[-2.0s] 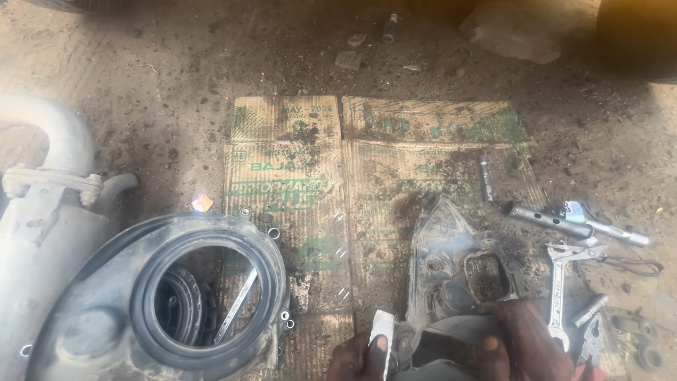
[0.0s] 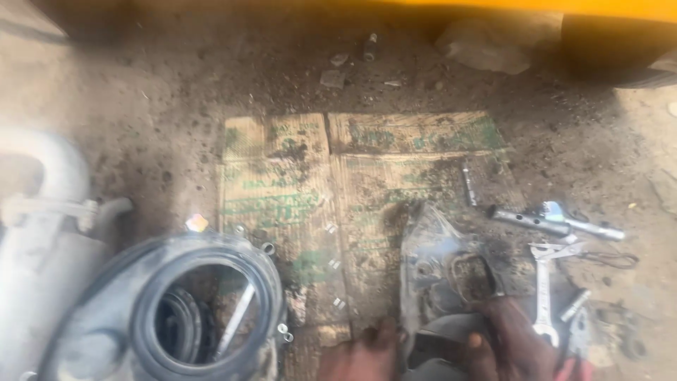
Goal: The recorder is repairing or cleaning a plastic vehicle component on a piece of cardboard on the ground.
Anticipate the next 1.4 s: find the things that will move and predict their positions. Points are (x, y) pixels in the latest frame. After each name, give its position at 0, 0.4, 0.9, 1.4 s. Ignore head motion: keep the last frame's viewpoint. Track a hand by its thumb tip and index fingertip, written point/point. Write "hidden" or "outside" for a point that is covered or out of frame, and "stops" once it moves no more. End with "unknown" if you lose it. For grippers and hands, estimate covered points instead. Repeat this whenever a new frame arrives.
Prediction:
left hand: (396, 336)/(384, 329) (377, 352)/(371, 341) (366, 359)/(366, 356) (384, 350)/(386, 347)

